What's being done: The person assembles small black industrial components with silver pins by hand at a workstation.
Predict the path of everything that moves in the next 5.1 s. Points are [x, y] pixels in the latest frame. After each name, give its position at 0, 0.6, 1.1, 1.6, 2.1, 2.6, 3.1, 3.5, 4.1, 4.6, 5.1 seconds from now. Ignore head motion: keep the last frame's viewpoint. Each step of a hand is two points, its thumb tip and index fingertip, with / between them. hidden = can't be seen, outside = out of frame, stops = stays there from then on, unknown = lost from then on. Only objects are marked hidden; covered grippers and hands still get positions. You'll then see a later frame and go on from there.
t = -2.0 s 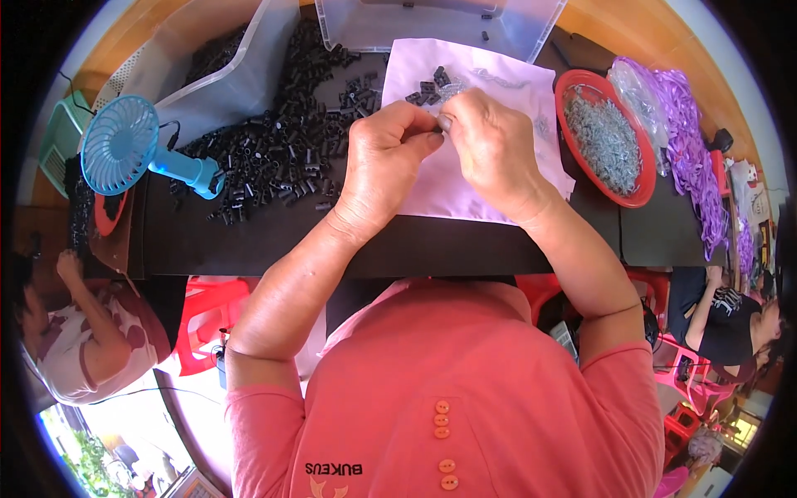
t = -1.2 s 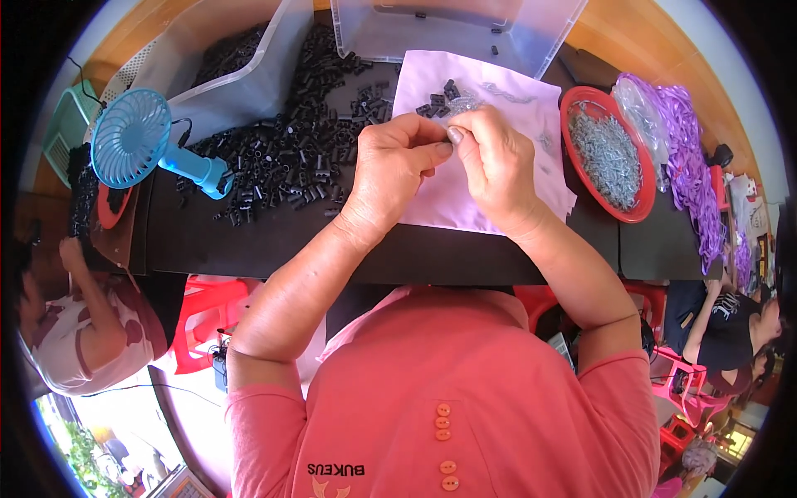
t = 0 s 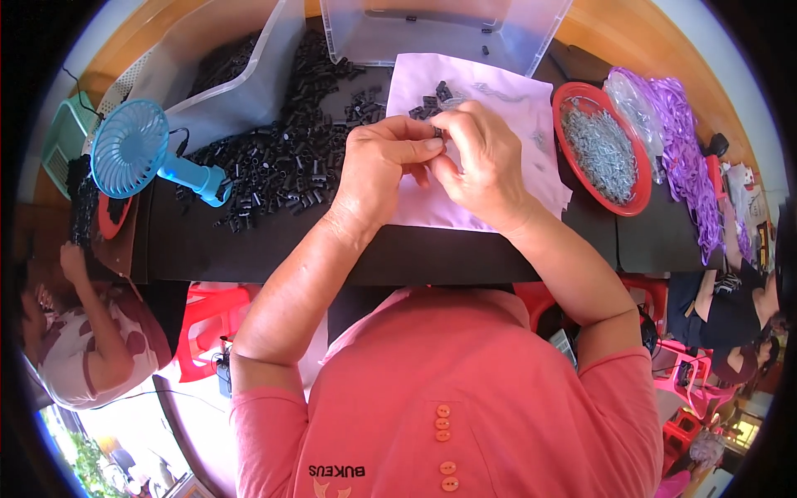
small black component: [440, 134] [465, 144] hidden hidden hidden hidden hidden hidden hidden hidden hidden
small black component: hidden hidden hidden [419, 108] [435, 121] [434, 133] [438, 129] [433, 122] [439, 121] [442, 128] [448, 132]
small silver pin: hidden hidden hidden hidden hidden hidden [461, 125] [441, 125] [442, 124] [444, 128] [451, 132]
left hand: [434, 138]/[437, 139] [416, 112]/[427, 126] [399, 119]/[400, 122] [408, 115]/[409, 115] [426, 117]/[430, 124] [423, 126]/[427, 126] [427, 124]/[439, 124] [420, 117]/[432, 114] [427, 122]/[437, 122] [430, 123]/[437, 132] [435, 132]/[441, 137]
right hand: [441, 150]/[443, 128] [445, 152]/[470, 138] [299, 21]/outside [439, 113]/[439, 105] [441, 125]/[440, 113] [468, 154]/[472, 148] [469, 132]/[469, 130] [451, 131]/[452, 125] [455, 129]/[458, 122] [458, 129]/[457, 123] [469, 129]/[459, 118]

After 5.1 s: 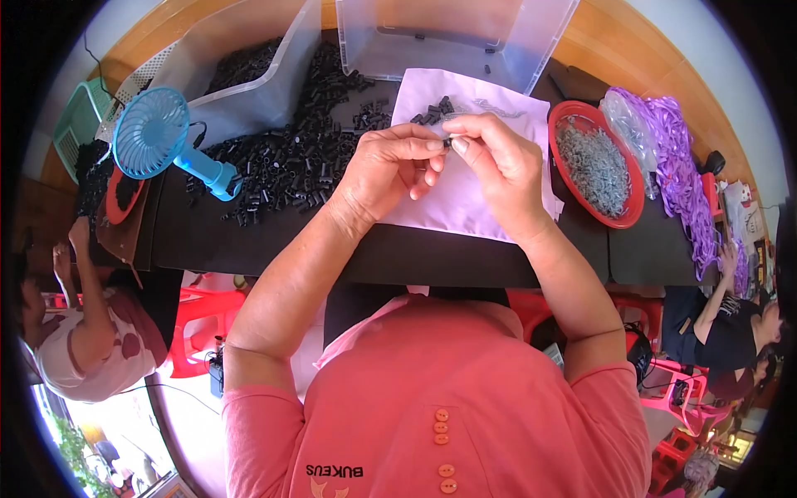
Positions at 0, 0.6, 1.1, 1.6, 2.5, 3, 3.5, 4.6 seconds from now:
blue portable fan: [164, 143] [164, 143] [164, 143] [163, 141] [145, 225] [129, 193] [128, 142] [128, 122]
blue fan base: [228, 182] [228, 182] [228, 182] [228, 182] [212, 180] [204, 179] [193, 171] [172, 159]
left hand: [436, 142]/[440, 147] [448, 139]/[452, 150] [453, 147]/[449, 151] [459, 158]/[463, 146] [135, 249]/[135, 255] [151, 238]/[148, 243] [191, 193]/[182, 196] [204, 159]/[196, 160]
right hand: [466, 139]/[457, 129] [465, 141]/[463, 136] [461, 141]/[452, 132] [183, 121]/[157, 88] [156, 197]/[158, 194] [154, 193]/[141, 176] [144, 169]/[137, 141] [134, 151]/[130, 123]

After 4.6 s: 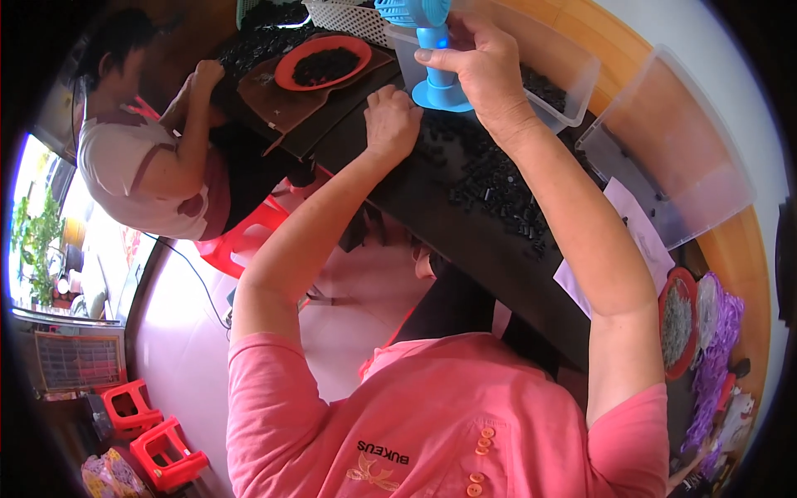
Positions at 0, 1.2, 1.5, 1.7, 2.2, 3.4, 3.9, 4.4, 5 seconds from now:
blue portable fan: [426, 25] [398, 45] [410, 41] [413, 44] [418, 46] [387, 48] [393, 54] [386, 56] [388, 67]
blue fan base: [443, 96] [409, 109] [401, 117] [401, 117] [401, 117] [402, 127] stops
left hand: [419, 110]/[409, 104] [462, 144]/[455, 125] [485, 164]/[485, 140] [526, 174]/[533, 149] [511, 202]/[511, 190] [403, 121]/[390, 96] [405, 109]/[394, 95] [406, 105]/[399, 98] [413, 97]/[411, 98]
right hand: [421, 54]/[429, 27] [390, 82]/[403, 59] [398, 73]/[415, 50] [403, 75]/[416, 52] [409, 75]/[417, 54] [372, 76]/[394, 59] [381, 77]/[401, 60] [392, 25]/outside [389, 36]/[397, 2]

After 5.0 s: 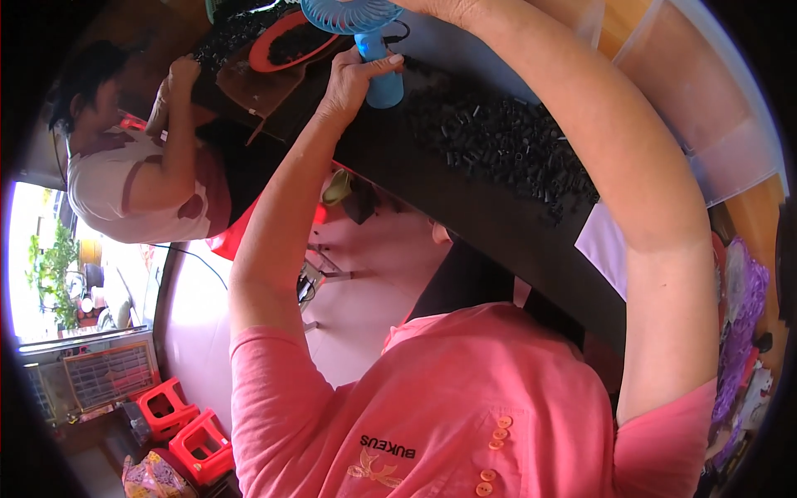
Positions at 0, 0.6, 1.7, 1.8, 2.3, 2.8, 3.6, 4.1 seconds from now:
blue portable fan: [362, 26] [369, 17] [355, 12] [361, 11] [377, 13] stops
blue fan base: [385, 93] [388, 93] [390, 85] [395, 86] [411, 88] stops
small silver pin: hidden hidden hidden hidden [666, 210] [663, 217] [673, 220] [689, 221]
left hand: [400, 55]/[398, 56] [404, 60]/[399, 55] [394, 66]/[376, 41] [384, 70]/[361, 45] [568, 203]/[580, 196] [620, 229]/[626, 223] [665, 213]/[660, 201] [638, 154]/[636, 150]
right hand: outside [468, 38]/outside [643, 230]/[642, 228] [650, 233]/[650, 232] [668, 217]/[670, 214] [668, 226]/[668, 221] [672, 228]/[672, 220] [689, 229]/[689, 224]

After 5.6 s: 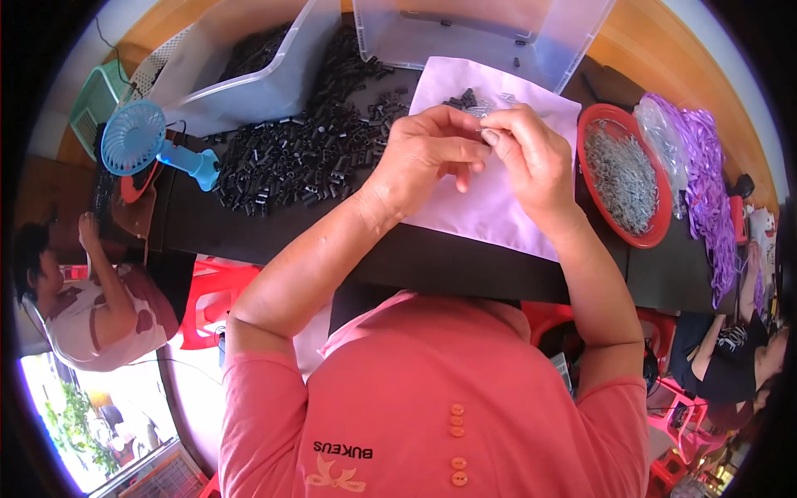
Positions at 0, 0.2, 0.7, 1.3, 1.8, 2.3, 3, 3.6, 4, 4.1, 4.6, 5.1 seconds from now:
small black component: [486, 139] [482, 142] [469, 131] [467, 133] [477, 141] [472, 138] hidden hidden hidden hidden hidden hidden
small black component: hidden hidden hidden hidden hidden hidden hidden hidden hidden [410, 81] [479, 132] [480, 134]
left hand: [481, 147]/[478, 130] [484, 152]/[478, 134] [468, 135]/[464, 126] [469, 145]/[463, 130] [476, 153]/[471, 139] [474, 146]/[469, 141] [500, 183]/[497, 174] [501, 186]/[498, 175] [501, 185]/[498, 174] [494, 169]/[491, 160] [472, 132]/[472, 132] [470, 138]/[470, 134]
right hand: [492, 132]/[493, 128] [489, 136]/[489, 130] [482, 136]/[482, 132] [490, 134]/[489, 132] [495, 139]/[495, 132] [488, 144]/[483, 135] [411, 85]/[400, 77] [402, 100]/[390, 92] [402, 97]/[394, 89] [423, 85]/[421, 78] [490, 135]/[489, 130] [494, 129]/[480, 122]

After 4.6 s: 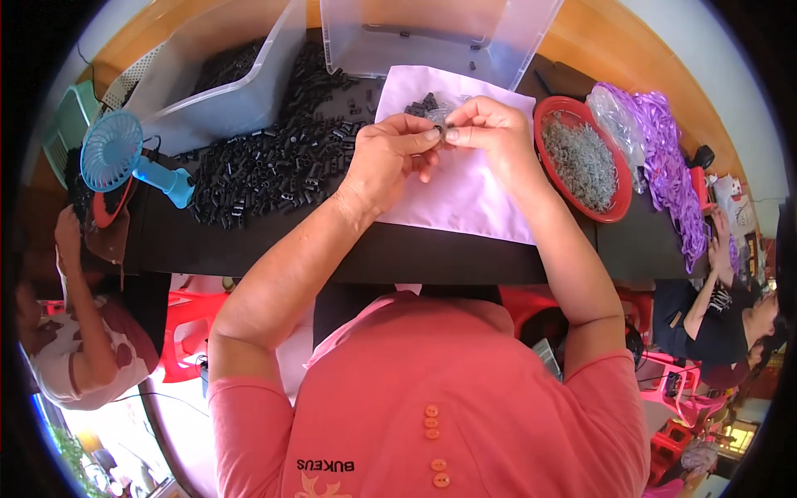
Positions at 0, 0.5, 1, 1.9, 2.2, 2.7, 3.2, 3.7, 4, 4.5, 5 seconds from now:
small black component: [442, 131] [444, 133] [443, 137] [454, 135] [446, 135] [449, 140] [439, 138] [444, 136] [449, 139] [465, 138] [450, 152]
left hand: [436, 132]/[435, 132] [434, 138]/[434, 134] [438, 147]/[438, 139] [448, 146]/[446, 142] [437, 142]/[439, 138] [449, 148]/[447, 146] [431, 140]/[432, 141] [436, 137]/[438, 138] [434, 133]/[439, 137] [182, 181]/[158, 184] [162, 159]/[146, 161]
right hand: [453, 133]/[452, 128] [456, 126]/[443, 121] [453, 132]/[447, 124] [467, 136]/[452, 124] [460, 133]/[441, 111] [456, 136]/[451, 135] [447, 138]/[439, 127] [439, 149]/[443, 127] [442, 147]/[451, 131] [443, 148]/[463, 129] [432, 163]/[448, 142]

